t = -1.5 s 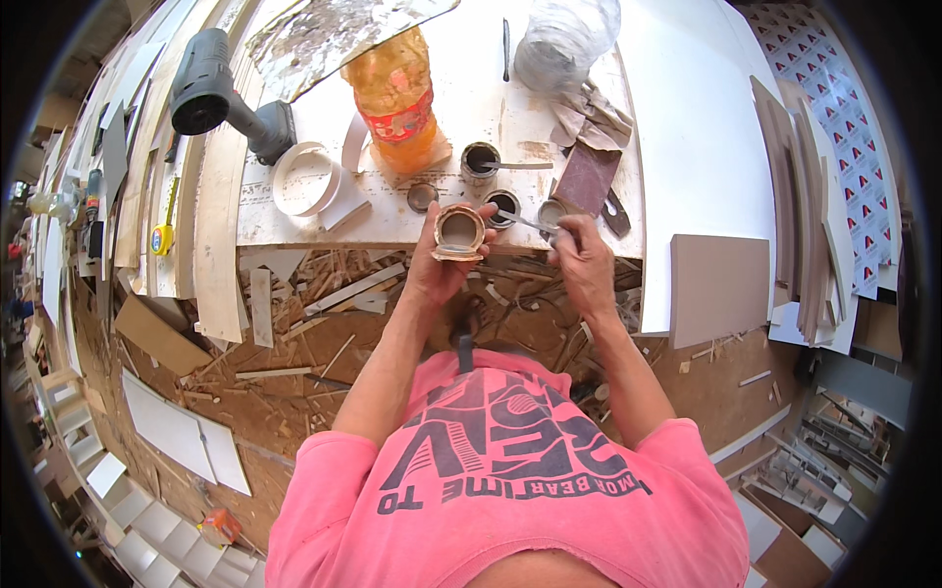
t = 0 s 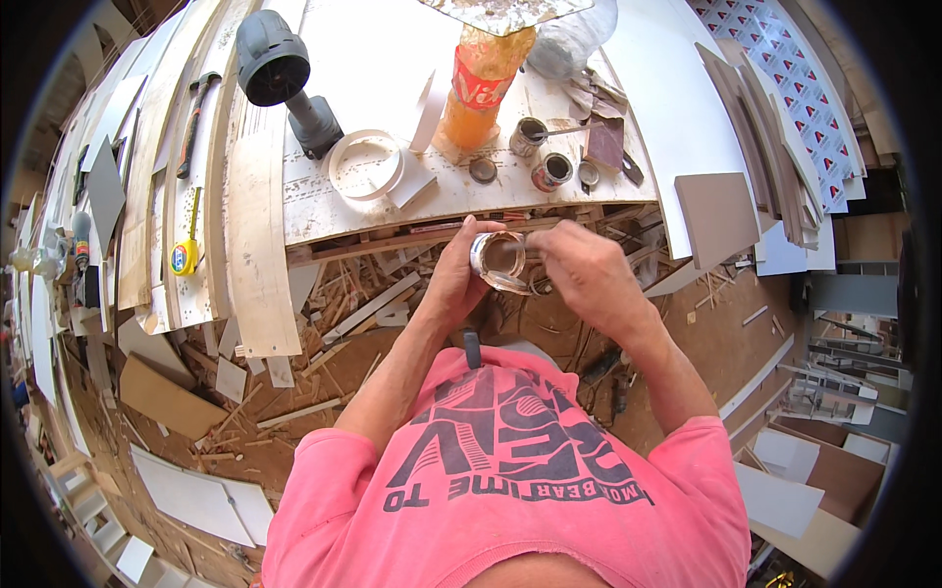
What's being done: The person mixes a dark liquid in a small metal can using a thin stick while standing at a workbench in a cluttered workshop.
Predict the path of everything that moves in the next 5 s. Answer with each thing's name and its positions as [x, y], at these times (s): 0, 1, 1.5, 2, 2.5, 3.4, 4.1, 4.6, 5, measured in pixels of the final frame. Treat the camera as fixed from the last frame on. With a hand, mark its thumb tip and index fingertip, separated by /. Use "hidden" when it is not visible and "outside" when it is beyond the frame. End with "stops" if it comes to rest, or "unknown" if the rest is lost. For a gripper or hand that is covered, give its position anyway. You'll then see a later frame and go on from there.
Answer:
small can of tan paint: [500, 259] [537, 239] [554, 221] [561, 224] [539, 229] [547, 208] [525, 194] stops
thin flat stirring stick: [524, 245] [567, 216] [584, 210] [602, 197] [596, 194] [586, 189] [578, 166] [573, 179] [588, 173]
left hand: [469, 217]/[502, 227] [506, 204]/[535, 216] [523, 191]/[549, 200] [528, 191]/[557, 197] [512, 194]/[541, 198] [520, 181]/[546, 189] [493, 171]/[520, 176] stops
right hand: [550, 264]/[537, 253] [590, 235]/[577, 225] [609, 213]/[598, 203] [632, 203]/[618, 191] [602, 214]/[593, 208] [612, 187]/[599, 184] [609, 165]/[600, 162] [596, 192]/[586, 181] [618, 188]/[609, 174]

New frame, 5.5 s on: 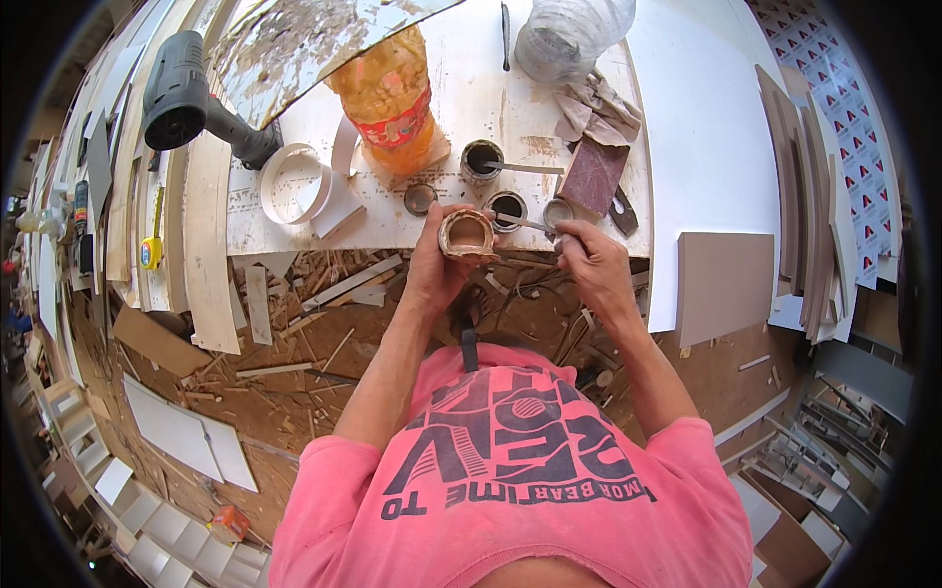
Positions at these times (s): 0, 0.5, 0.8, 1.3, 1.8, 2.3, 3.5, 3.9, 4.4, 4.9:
small can of tan paint: [467, 234] [474, 239] [483, 240] [467, 232] [372, 234] [348, 229] [248, 217] stops
small can of dark liquid with colorful red label: [506, 210] [506, 210] [506, 210] [506, 210] [506, 210] [506, 210] [506, 210] [506, 210] [516, 215] [538, 260]
thin flat stirring stick: [527, 222] [524, 242] [513, 241] [536, 232] [528, 220] [533, 219] [516, 212] [517, 211] [522, 221] hidden
left hand: [429, 203]/[469, 206] [436, 199]/[476, 205] [444, 200]/[485, 208] [430, 201]/[475, 203] [339, 226]/[374, 214] [315, 229]/[360, 204] [274, 218]/[240, 204] [346, 262]/[311, 233] [513, 233]/[503, 190] [518, 272]/[533, 223]
right hand: [568, 239]/[561, 227] [579, 262]/[565, 240] [555, 249]/[541, 233] [592, 241]/[575, 233] [554, 239]/[544, 223] [567, 243]/[560, 226] [525, 220]/[525, 208] [524, 219]/[521, 205] [532, 227]/[529, 217] [548, 283]/[545, 266]

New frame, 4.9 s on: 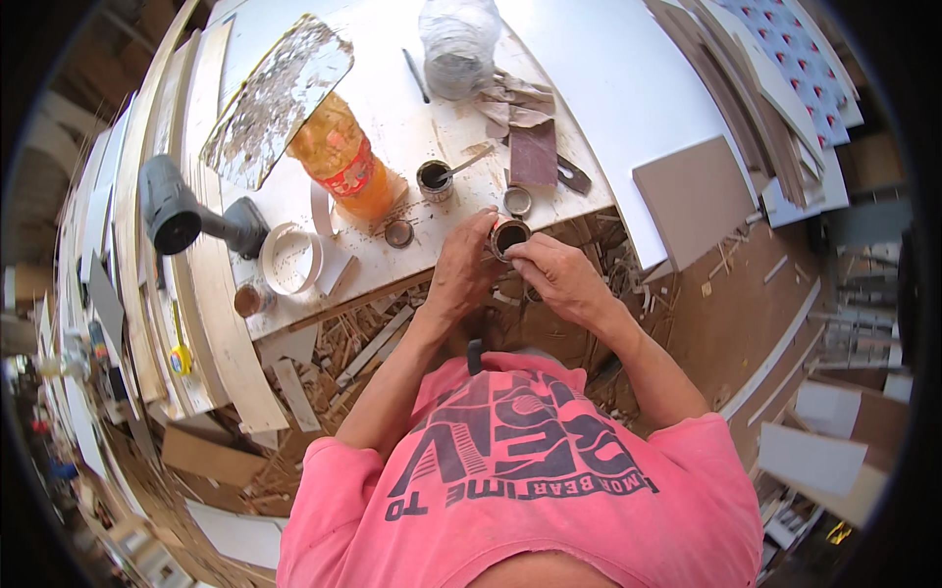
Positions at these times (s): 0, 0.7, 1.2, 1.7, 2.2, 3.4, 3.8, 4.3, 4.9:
small can of dark liquid with colorful red label: [509, 240] [515, 311] [578, 331] [640, 348] [655, 358] [525, 315] [519, 307] [504, 309] [526, 328]
thin flat stirring stick: hidden hidden [587, 353] [655, 363] [661, 380] [526, 344] [548, 313] [533, 303] [548, 349]
left hand: [503, 262]/[494, 214] [504, 333]/[511, 283] [567, 355]/[574, 304] [624, 369]/[635, 320] [633, 377]/[651, 327] [504, 268]/[537, 276] [492, 250]/[530, 269] [475, 258]/[510, 275] [486, 285]/[524, 295]
right hand: [524, 253]/[516, 241] [532, 330]/[528, 317] [601, 355]/[596, 342] [659, 376]/[653, 366] [672, 385]/[671, 374] [546, 360]/[547, 350] [549, 345]/[550, 338] [539, 339]/[537, 332] [575, 352]/[568, 347]

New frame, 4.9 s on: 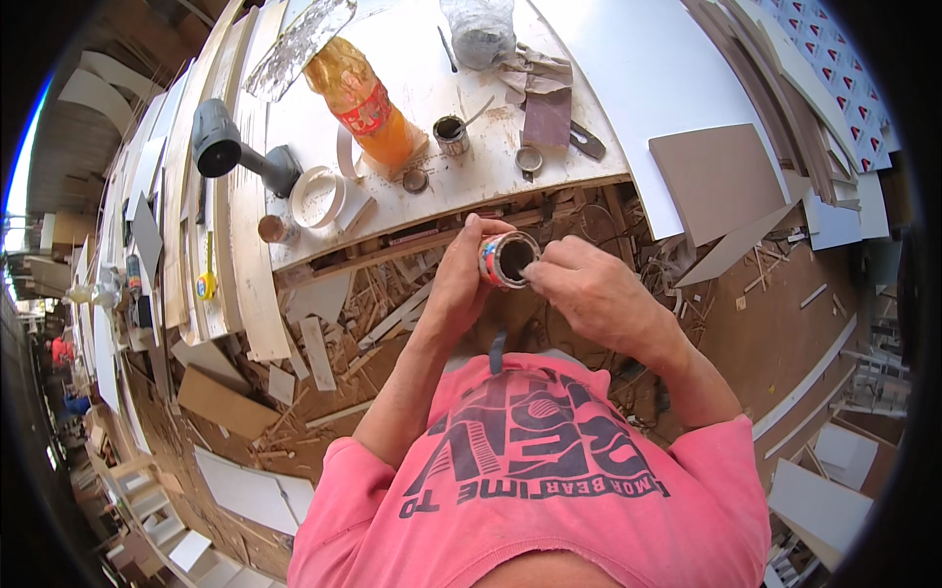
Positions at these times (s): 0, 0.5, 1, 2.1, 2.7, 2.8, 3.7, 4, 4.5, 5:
small can of dark liquid with colorful red label: [509, 259] [506, 259] [497, 251] [509, 267] [517, 266] [516, 265] [517, 264] [516, 269] [525, 268] [545, 268]
thin flat stirring stick: [523, 273] [527, 276] hidden hidden [545, 258] [544, 277] [549, 249] [550, 286] [560, 284] [569, 282]
left hand: [475, 216]/[515, 233] [466, 223]/[509, 231] [455, 228]/[496, 236] [466, 223]/[509, 231] [478, 226]/[518, 242] [479, 226]/[519, 243] [463, 234]/[501, 231] [467, 238]/[505, 233] [478, 234]/[515, 234] [530, 236]/[541, 239]
right hand: [551, 280]/[545, 274] [551, 277]/[542, 266] [535, 264]/[522, 258] [566, 286]/[555, 281] [573, 265]/[566, 261] [571, 273]/[564, 268] [583, 280]/[578, 275] [574, 287]/[567, 276] [581, 283]/[577, 277] [591, 283]/[589, 279]

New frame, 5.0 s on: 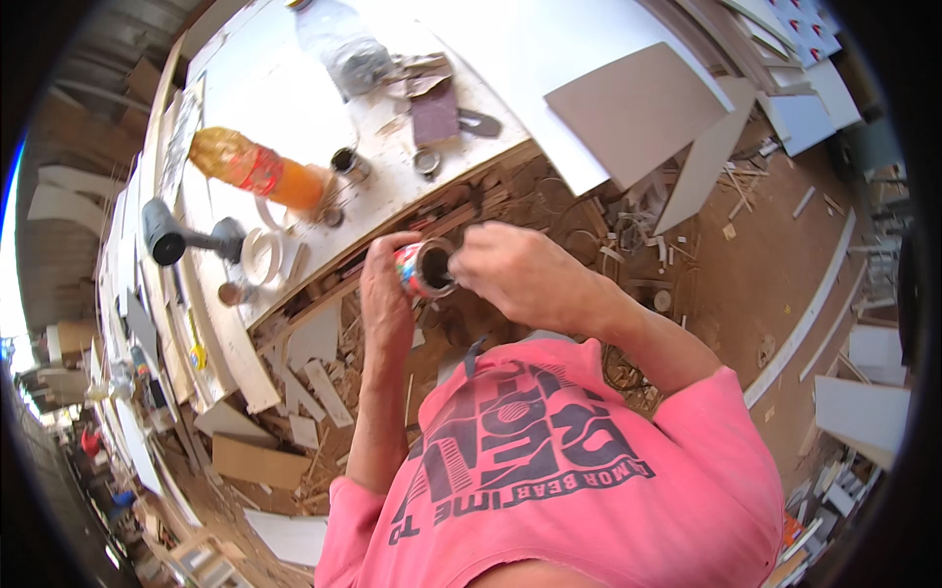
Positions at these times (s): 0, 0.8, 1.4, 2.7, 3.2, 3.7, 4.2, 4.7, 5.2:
small can of dark liquid with colorful red label: [427, 268] [440, 267] [436, 261] [433, 256] [435, 252] [433, 251] [435, 252] [441, 252] [448, 258]
thin flat stirring stick: [447, 275] [446, 285] [441, 268] hidden hidden hidden hidden hidden [427, 242]
left hand: [393, 245]/[423, 240] [396, 234]/[439, 233] [393, 231]/[438, 230] [387, 229]/[429, 224] [389, 232]/[430, 224] [383, 232]/[426, 224] [383, 226]/[428, 222] [388, 232]/[434, 227] [396, 239]/[438, 234]
right hand: [471, 270]/[470, 266] [476, 283]/[466, 275] [475, 269]/[457, 259] [465, 273]/[454, 268] [459, 268]/[448, 264] [460, 262]/[449, 262] [467, 265]/[454, 264] [463, 258]/[450, 252] [467, 258]/[454, 256]

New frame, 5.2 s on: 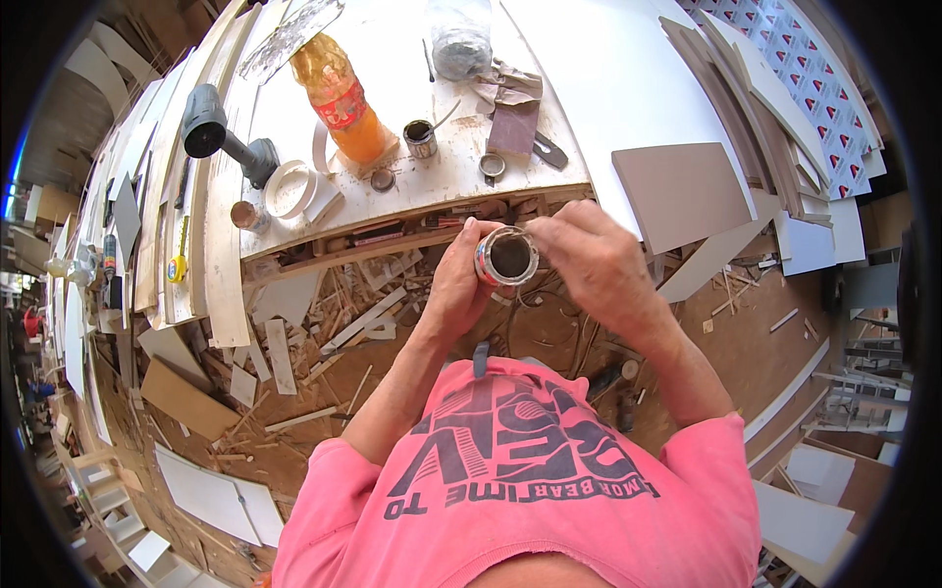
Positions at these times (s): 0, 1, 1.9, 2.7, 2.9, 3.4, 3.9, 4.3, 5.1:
small can of dark liquid with colorful red label: [506, 257] [503, 252] [506, 250] [529, 259] [539, 263] [550, 267] [543, 262] stops
thin flat stirring stick: [517, 232] [534, 234] [538, 232] [568, 257] [577, 259] [582, 284] [589, 263] [573, 278] [556, 267]
left hand: [465, 221]/[505, 232] [460, 211]/[497, 224] [470, 215]/[499, 221] [496, 229]/[531, 240] [508, 234]/[542, 247] [530, 227]/[557, 244] [516, 218]/[548, 234] [511, 216]/[541, 233] [512, 224]/[538, 244]
right hand: [547, 260]/[538, 254] [554, 257]/[547, 248] [553, 264]/[551, 254] [607, 262]/[593, 261] [614, 266]/[602, 262] [616, 318]/[607, 300] [624, 292]/[621, 274] [612, 294]/[606, 281] [575, 279]/[571, 274]

